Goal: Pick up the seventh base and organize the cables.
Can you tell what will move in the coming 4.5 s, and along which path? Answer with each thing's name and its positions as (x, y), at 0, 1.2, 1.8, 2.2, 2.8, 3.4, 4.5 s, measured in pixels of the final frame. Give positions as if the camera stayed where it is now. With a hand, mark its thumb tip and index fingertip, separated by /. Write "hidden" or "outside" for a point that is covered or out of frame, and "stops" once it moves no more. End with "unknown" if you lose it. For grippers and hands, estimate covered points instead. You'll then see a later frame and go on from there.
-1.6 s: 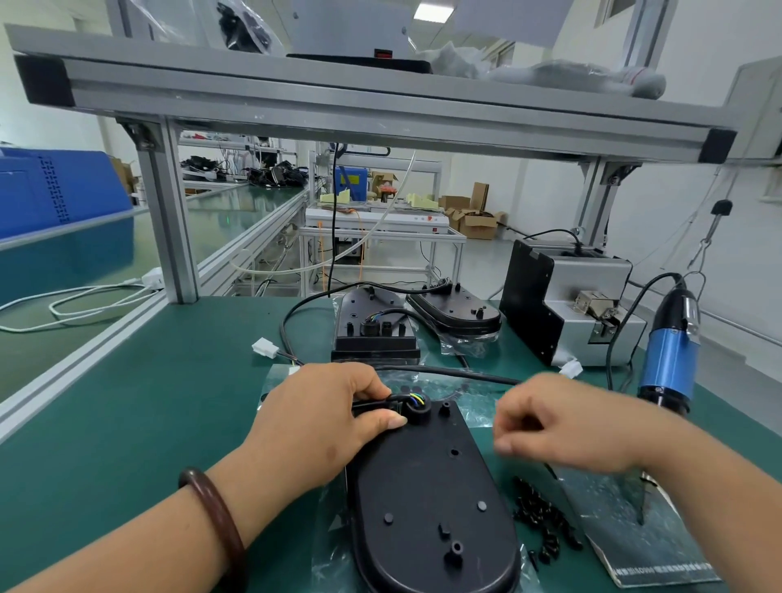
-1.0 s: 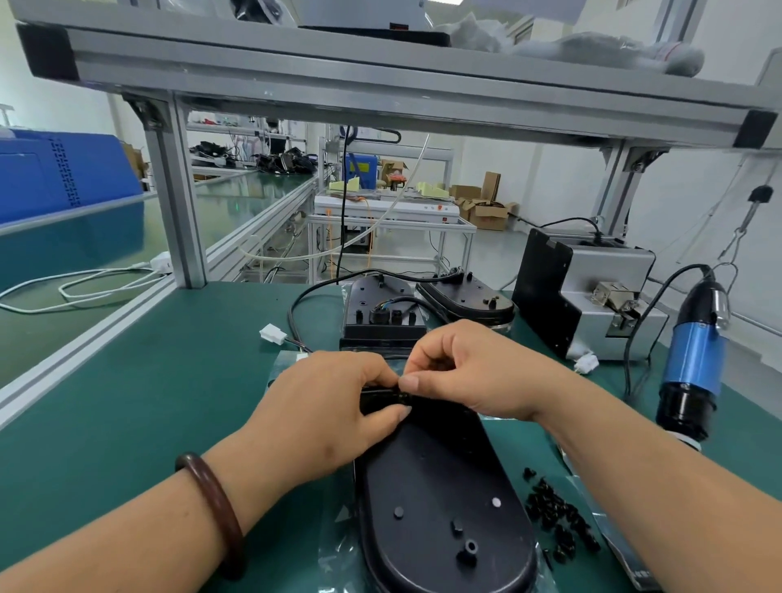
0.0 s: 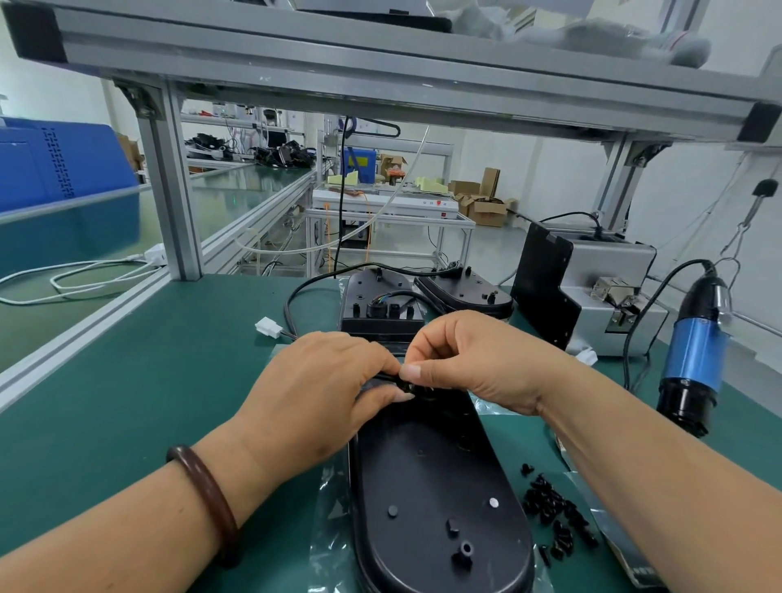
left hand: (410, 389)/(398, 379) (397, 388)/(401, 377) (393, 378)/(399, 376) (394, 374)/(394, 383) (393, 374)/(395, 380) (397, 374)/(389, 386) (406, 378)/(402, 381)
right hand: (399, 376)/(408, 382) (403, 369)/(399, 375) (402, 362)/(403, 373) (401, 382)/(397, 374) stops

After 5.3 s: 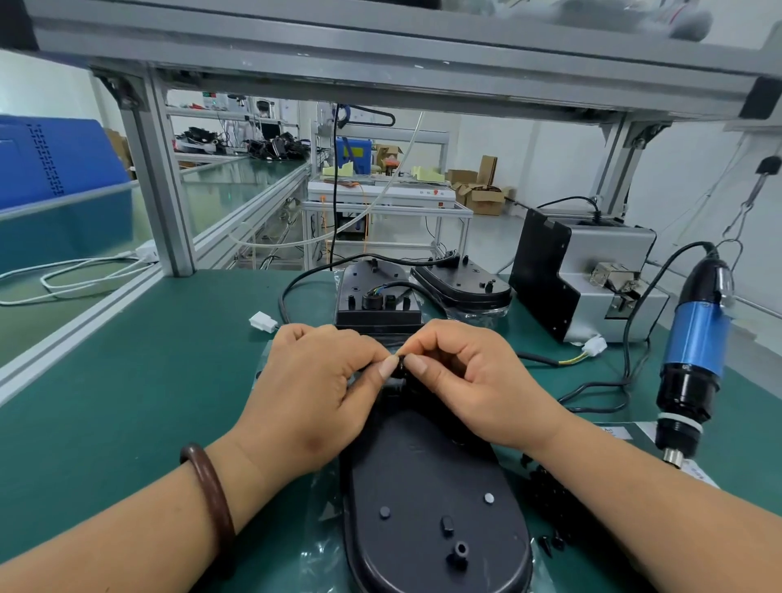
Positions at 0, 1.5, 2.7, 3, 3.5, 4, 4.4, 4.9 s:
small black cable clip: (401, 364) (402, 373) (388, 374) (388, 374) (384, 376) (390, 376) (391, 382) (396, 379)
left hand: (391, 357)/(385, 380) (393, 370)/(403, 370) (386, 376)/(388, 377) (386, 378)/(394, 369) (380, 369)/(393, 372) (386, 374)/(397, 369) (387, 371)/(388, 378) (403, 385)/(390, 379)
right hand: (405, 361)/(397, 363) (408, 380)/(403, 371) (402, 373)/(394, 377) (397, 377)/(396, 381) (395, 387)/(392, 390) (408, 391)/(399, 394) (390, 367)/(402, 377) (398, 359)/(399, 374)

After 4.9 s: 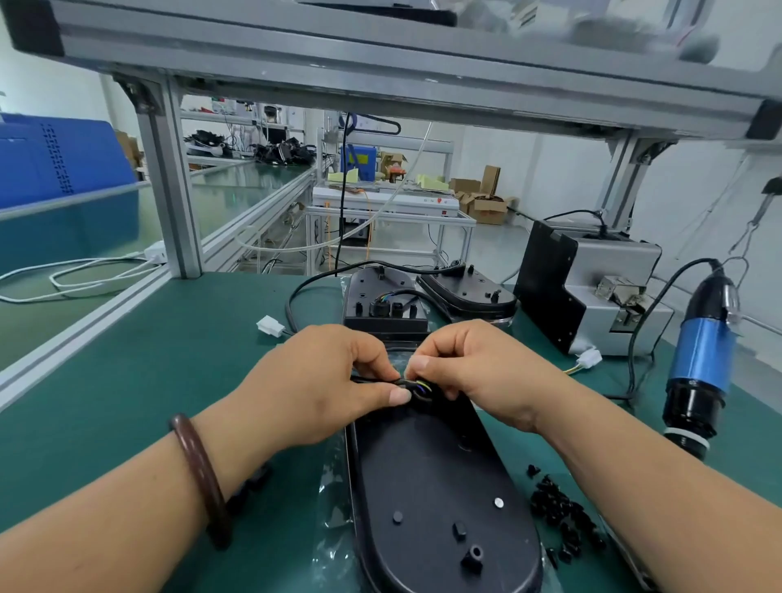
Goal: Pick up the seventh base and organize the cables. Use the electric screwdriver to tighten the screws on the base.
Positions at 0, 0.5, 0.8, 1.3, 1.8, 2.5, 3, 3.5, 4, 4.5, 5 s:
blue and black electric screwdriver: (701, 358) (701, 358) (701, 358) (700, 355) (732, 335) (590, 231) (522, 202) (497, 210) (509, 211) (492, 214) (490, 215)
left hand: (412, 392)/(399, 387) (416, 386)/(393, 384) (417, 382)/(389, 383) (416, 378)/(394, 375) (413, 384)/(395, 370) (413, 386)/(398, 367) (411, 388)/(401, 365) (412, 394)/(401, 371) stops
right hand: (407, 366)/(408, 381) (410, 351)/(411, 370) (490, 289)/(491, 302) (658, 317)/(718, 327) (706, 292)/(690, 327) (607, 218)/(564, 208) (516, 158)/(486, 186) (492, 181)/(445, 178) (447, 209)/(461, 181) (429, 218)/(444, 181) (427, 219)/(440, 185)

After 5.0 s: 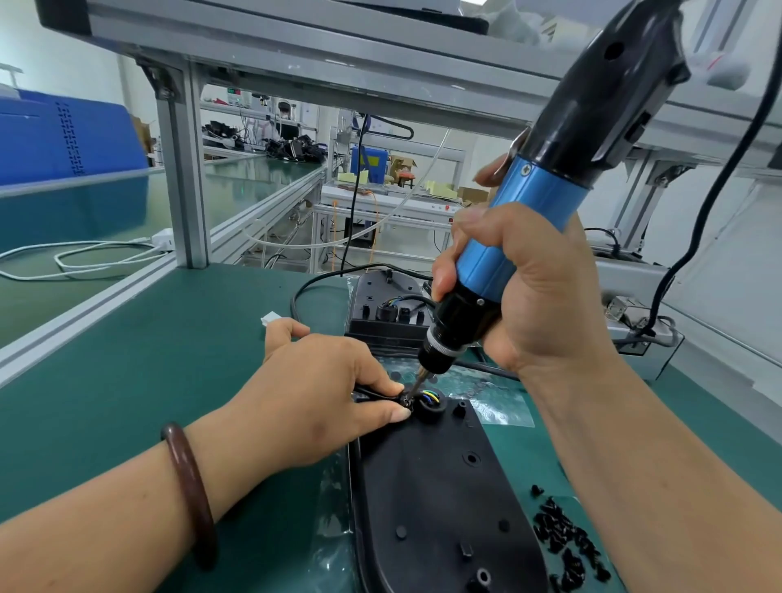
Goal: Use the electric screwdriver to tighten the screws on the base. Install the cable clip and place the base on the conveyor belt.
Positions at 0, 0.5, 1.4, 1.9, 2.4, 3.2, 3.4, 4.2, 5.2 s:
blue and black electric screwdriver: (522, 227) (513, 228) (505, 224) (483, 217) (500, 222) (634, 319) (641, 328) (669, 361) (669, 361)
left hand: (419, 406)/(405, 383) (417, 402)/(405, 380) (417, 402)/(408, 382) (416, 401)/(408, 381) (415, 402)/(409, 382) (413, 417)/(409, 395) (406, 414)/(411, 393) (406, 363)/(397, 391) (402, 370)/(404, 382)
right hand: (453, 226)/(468, 193) (448, 225)/(464, 194) (445, 220)/(465, 191) (424, 216)/(450, 194) (439, 215)/(461, 189) (576, 297)/(589, 287) (597, 308)/(602, 301) (555, 305)/(551, 310) (407, 392)/(410, 394)

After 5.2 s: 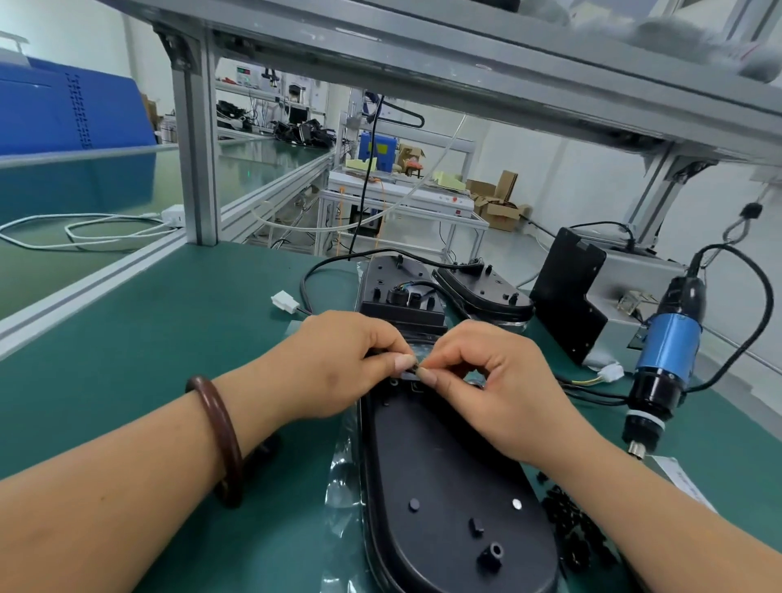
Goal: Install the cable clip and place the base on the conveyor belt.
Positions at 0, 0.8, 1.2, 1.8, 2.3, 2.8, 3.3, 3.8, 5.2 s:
blue and black electric screwdriver: (667, 350) (667, 350) (667, 350) (667, 350) (667, 350) (666, 351) (722, 304) (564, 205) (509, 198)
left hand: (416, 351)/(417, 364) (432, 386)/(438, 368) (433, 387)/(416, 375) (443, 393)/(437, 365) (444, 390)/(415, 376) (445, 391)/(417, 375) (439, 386)/(421, 357) (435, 388)/(421, 359) (441, 389)/(422, 354)
right hand: (419, 373)/(423, 375) (426, 382)/(437, 397) (423, 381)/(429, 395) (448, 387)/(412, 379) (573, 290)/(560, 284) (684, 317)/(702, 347) (674, 265)/(686, 298) (495, 211)/(520, 167) (444, 214)/(456, 173)

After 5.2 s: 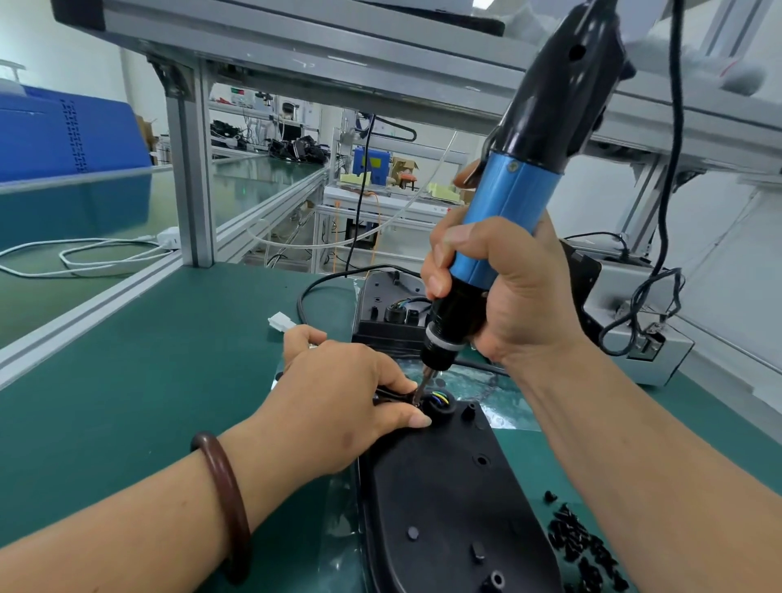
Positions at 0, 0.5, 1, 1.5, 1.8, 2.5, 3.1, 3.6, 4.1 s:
blue and black electric screwdriver: (502, 220) (506, 220) (505, 220) (503, 223) (505, 224) (673, 301) (690, 345) (693, 349) (710, 357)
left hand: (442, 411)/(421, 375) (440, 407)/(422, 376) (441, 409)/(418, 376) (440, 410)/(418, 379) (438, 409)/(416, 379) (443, 409)/(425, 377) (408, 378)/(431, 388) (411, 377)/(438, 368) (408, 372)/(430, 374)
right hand: (438, 238)/(449, 197) (444, 240)/(448, 196) (441, 236)/(440, 184) (442, 237)/(444, 187) (442, 236)/(457, 198) (618, 283)/(633, 283) (649, 330)/(649, 321) (659, 333)/(648, 327) (679, 305)/(676, 332)

